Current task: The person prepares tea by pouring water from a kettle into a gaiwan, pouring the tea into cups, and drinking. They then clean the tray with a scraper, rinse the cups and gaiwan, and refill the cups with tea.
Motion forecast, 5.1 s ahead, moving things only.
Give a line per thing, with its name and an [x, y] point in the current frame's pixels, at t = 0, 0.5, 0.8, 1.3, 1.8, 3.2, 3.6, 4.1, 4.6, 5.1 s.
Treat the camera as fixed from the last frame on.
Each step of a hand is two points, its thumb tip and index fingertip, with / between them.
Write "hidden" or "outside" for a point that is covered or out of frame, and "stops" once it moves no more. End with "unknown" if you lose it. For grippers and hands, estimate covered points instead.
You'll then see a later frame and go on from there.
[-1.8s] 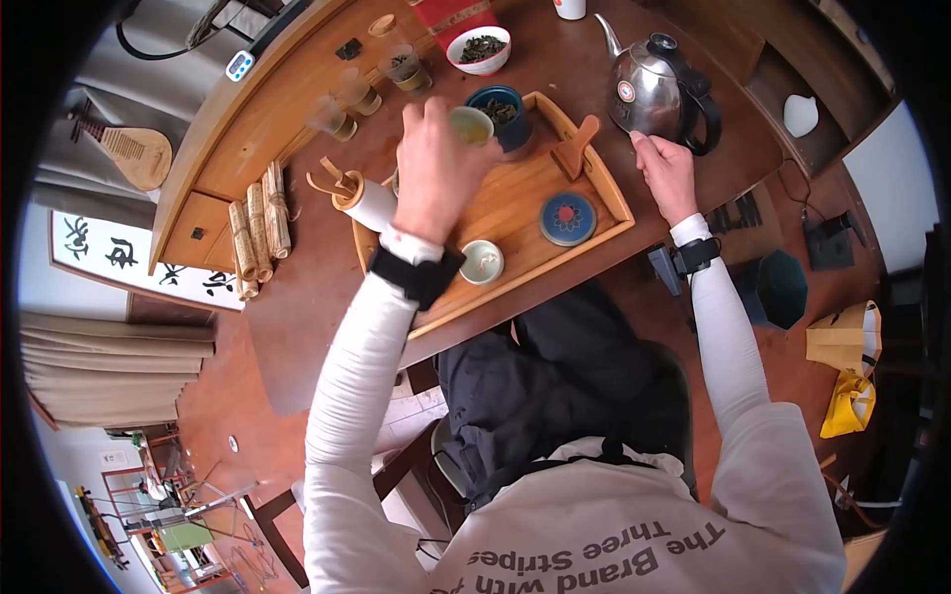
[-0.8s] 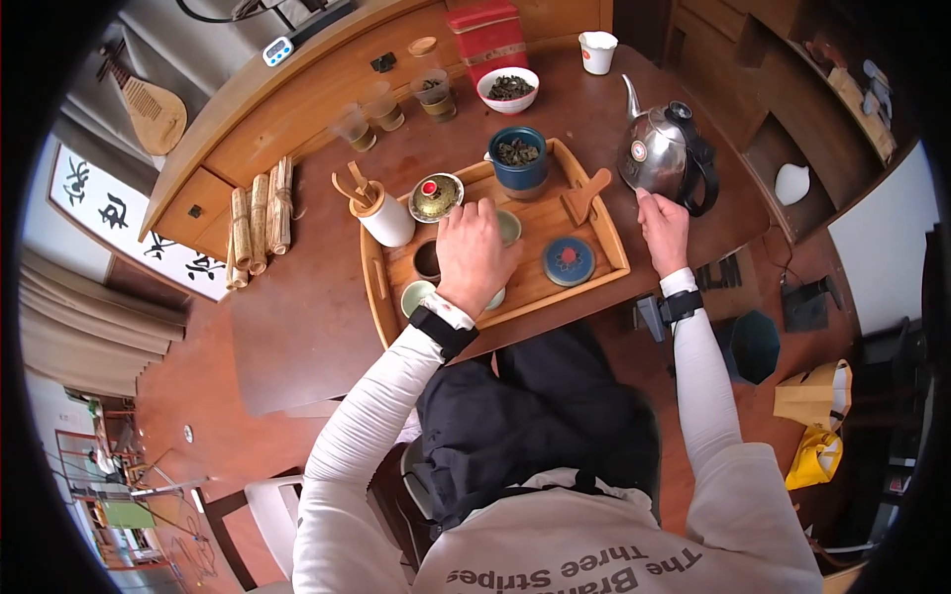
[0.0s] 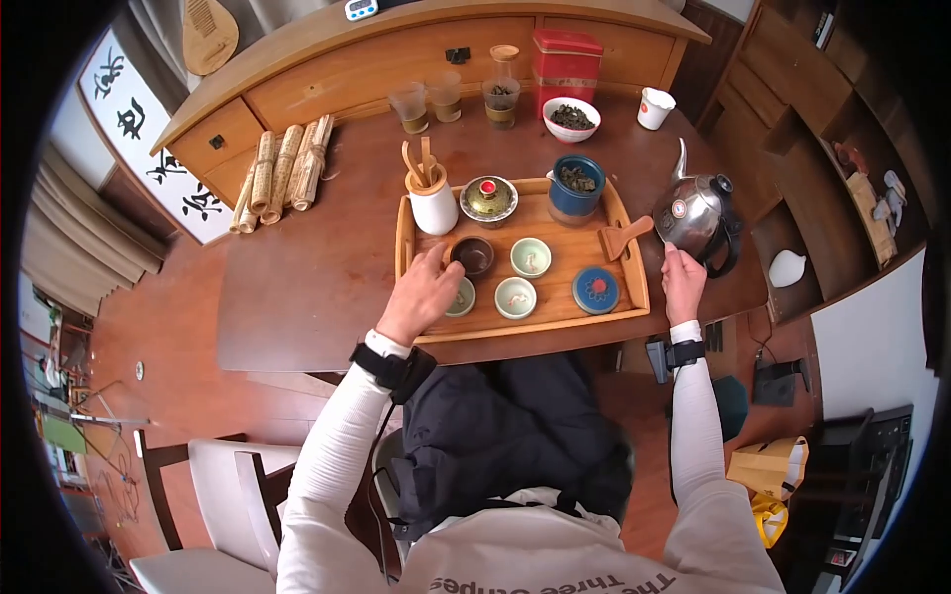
pale green teacup: [459, 297] [491, 304] stops
blue teapot lid with red knob: [596, 290] [593, 290] [596, 242] [581, 173] stops
stainless steel gooseneck kettle: [694, 218] [694, 218] [694, 218] [694, 218] [694, 218] [694, 218] [699, 218] [748, 157] [637, 167] [562, 200]
green-gold gaiwan lid with red knob: [487, 195] [487, 195] [487, 195] [487, 195] [487, 195] [487, 195] [507, 199] [502, 201] [441, 262] [441, 293]
left hand: [453, 263]/[442, 246] [483, 281]/[463, 264] [453, 292]/[438, 263] [452, 209]/[428, 175] [442, 205]/[412, 179] [514, 221]/[491, 172] [524, 214]/[497, 178] [496, 208]/[494, 189] [426, 261]/[420, 255] [441, 301]/[430, 292]
right hand: [668, 243]/[666, 271] [595, 296]/[599, 280] [597, 246]/[604, 233] [579, 172]/[586, 160] [608, 213]/[616, 202] [740, 236]/[728, 244] [732, 226]/[723, 247] [832, 173]/[813, 205] [721, 104]/[717, 132] [554, 136]/[593, 145]

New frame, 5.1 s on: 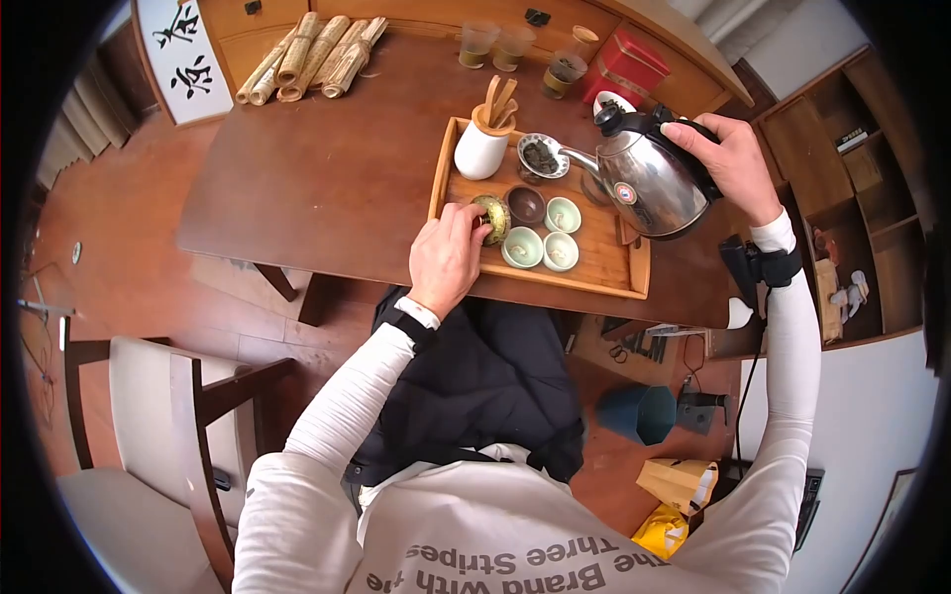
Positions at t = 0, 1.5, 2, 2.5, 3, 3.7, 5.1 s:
stainless steel gooseneck kettle: [654, 177] [665, 148] [737, 231] [713, 255] [701, 249] [690, 244] [690, 244]
green-gold gaiwan lid with red knob: [489, 218] [489, 216] [557, 180] [544, 154] [539, 152] [537, 154] [551, 143]
patterned gaiwan bowl: [541, 157] [541, 157] [541, 157] [541, 157] [541, 157] [541, 159] [559, 146]
left hand: [483, 226]/[478, 213] [482, 230]/[474, 215] [562, 186]/[561, 174] [558, 153]/[550, 145] [571, 179]/[550, 140] [563, 173]/[552, 133] [586, 173]/[576, 139]
right hand: [668, 127]/[682, 148] [680, 93]/[701, 104] [790, 254]/[772, 266] [744, 270]/[730, 290] [731, 268]/[715, 281] stops

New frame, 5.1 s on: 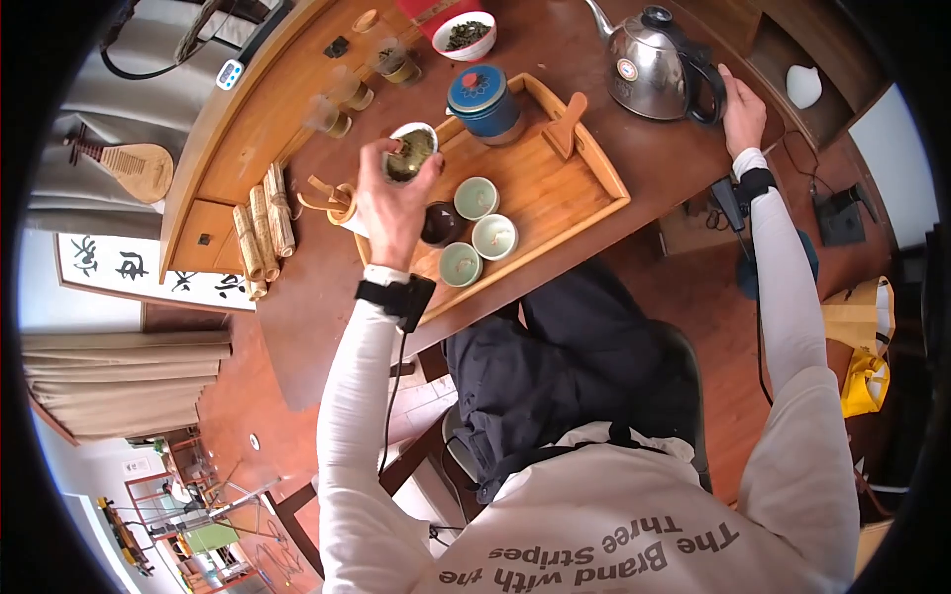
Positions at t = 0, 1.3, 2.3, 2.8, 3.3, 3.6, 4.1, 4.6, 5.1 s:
green-gold gaiwan lid with red knob: [407, 154] [400, 187] [369, 184] [366, 192] [427, 216] [443, 243] [458, 208] [479, 210] [460, 173]
patterned gaiwan bowl: [413, 150] [403, 187] [372, 180] [369, 187] [432, 217] [447, 243] [466, 205] [485, 206] [467, 170]
left hand: [438, 158]/[396, 147] [393, 229]/[411, 200] [369, 225]/[383, 203] [359, 229]/[377, 200] [424, 249]/[433, 231] [435, 282]/[442, 264] [447, 258]/[455, 239] [470, 249]/[476, 230] [450, 211]/[457, 198]

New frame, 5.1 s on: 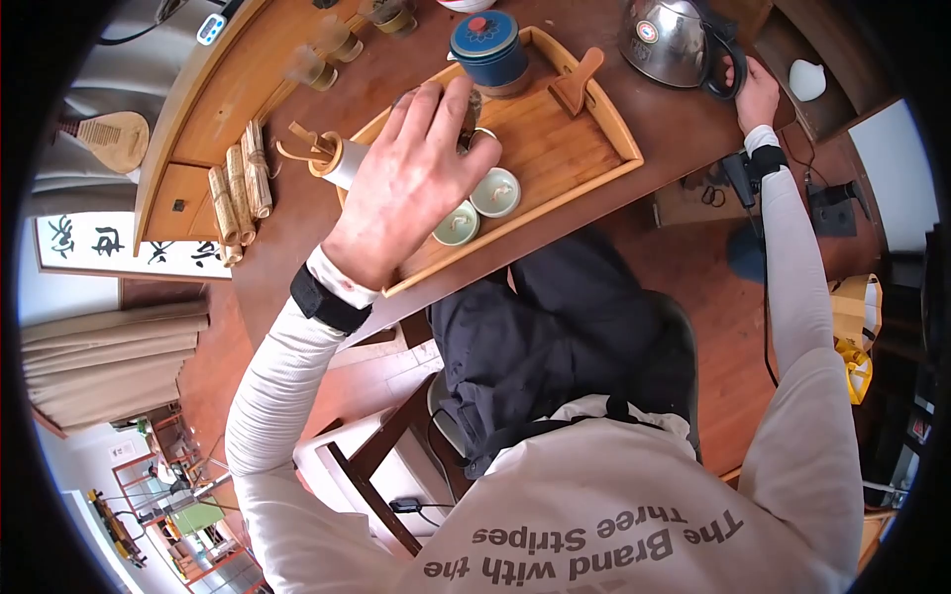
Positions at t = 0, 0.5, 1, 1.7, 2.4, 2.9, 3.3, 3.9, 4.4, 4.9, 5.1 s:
pale green teacup: [456, 223] [456, 223] [456, 223] [456, 223] [456, 223] [456, 223] [456, 223] [456, 223] [456, 223] [449, 221] [430, 222]
green-gold gaiwan lid with red knob: [468, 116] [432, 121] [439, 175] [433, 130] [428, 92] [428, 106] [421, 110] stops
patterned gaiwan bowl: [474, 114] [437, 121] [443, 175] [438, 128] [434, 88] [434, 103] [432, 109] [422, 121] stops
left hand: [454, 158]/[463, 144] [433, 161]/[437, 146] [429, 206]/[434, 191] [456, 143]/[460, 126] [454, 98]/[408, 82] [455, 113]/[410, 102] [436, 118]/[407, 109] [416, 208]/[390, 180] [440, 196]/[404, 168] [469, 231]/[429, 217] [455, 229]/[413, 211]

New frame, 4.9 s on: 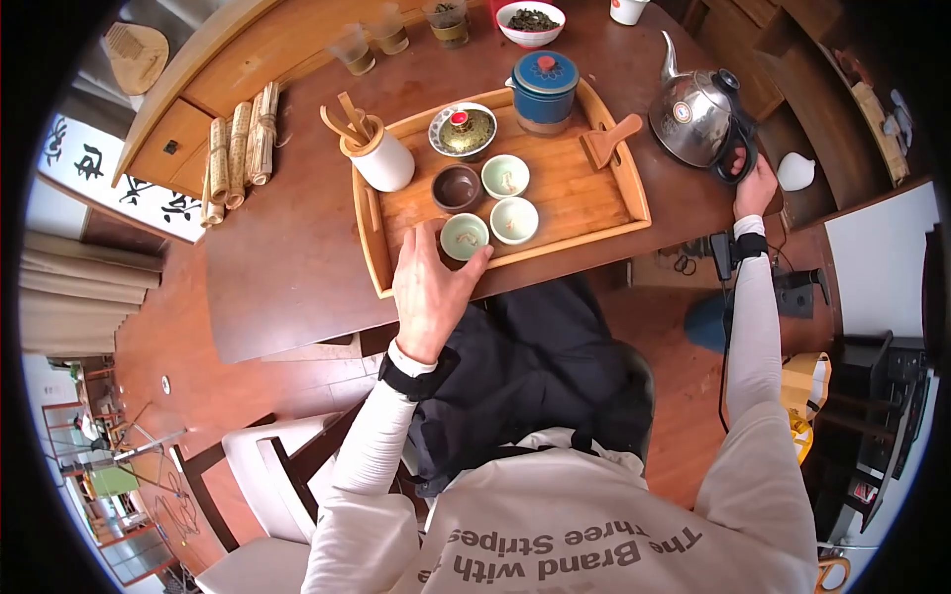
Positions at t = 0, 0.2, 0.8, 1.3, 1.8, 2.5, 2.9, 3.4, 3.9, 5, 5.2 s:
pale green teacup: [464, 238] [446, 234] [433, 235] [434, 182] [417, 203] [428, 236] [408, 216] [417, 214] stops
pale green teacup: [514, 221] [514, 221] [514, 221] [514, 221] [514, 221] [514, 221] [514, 221] [514, 221] [468, 211] [428, 242] [424, 254]
left hand: [481, 251]/[446, 228] [469, 246]/[432, 219] [457, 245]/[424, 215] [438, 202]/[432, 152] [441, 217]/[396, 191] [439, 252]/[405, 220] [414, 235]/[390, 197] [536, 233]/[494, 213] [494, 222]/[451, 201] [437, 248]/[402, 232] [436, 258]/[400, 247]

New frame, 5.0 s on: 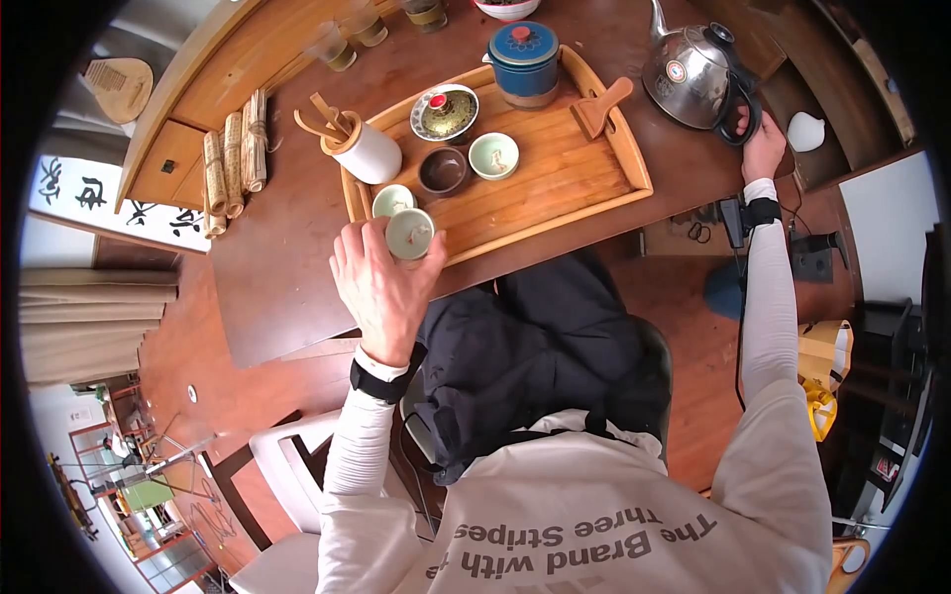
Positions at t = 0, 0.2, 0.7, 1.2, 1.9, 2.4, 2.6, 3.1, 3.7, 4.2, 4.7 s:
pale green teacup: [493, 156] [493, 156] [493, 156] [493, 156] [476, 164] [408, 151] [400, 137] [446, 190] [477, 214] stops
pale green teacup: [410, 233] [409, 245] [414, 245] [426, 245] stops
left hand: [428, 237]/[389, 224] [429, 246]/[391, 239] [435, 243]/[387, 224] [514, 175]/[468, 152] [495, 179]/[446, 146] [418, 171]/[396, 124] [401, 165]/[404, 107] [460, 215]/[425, 173] [491, 232]/[457, 189] [490, 235]/[458, 191] [455, 174]/[429, 152]

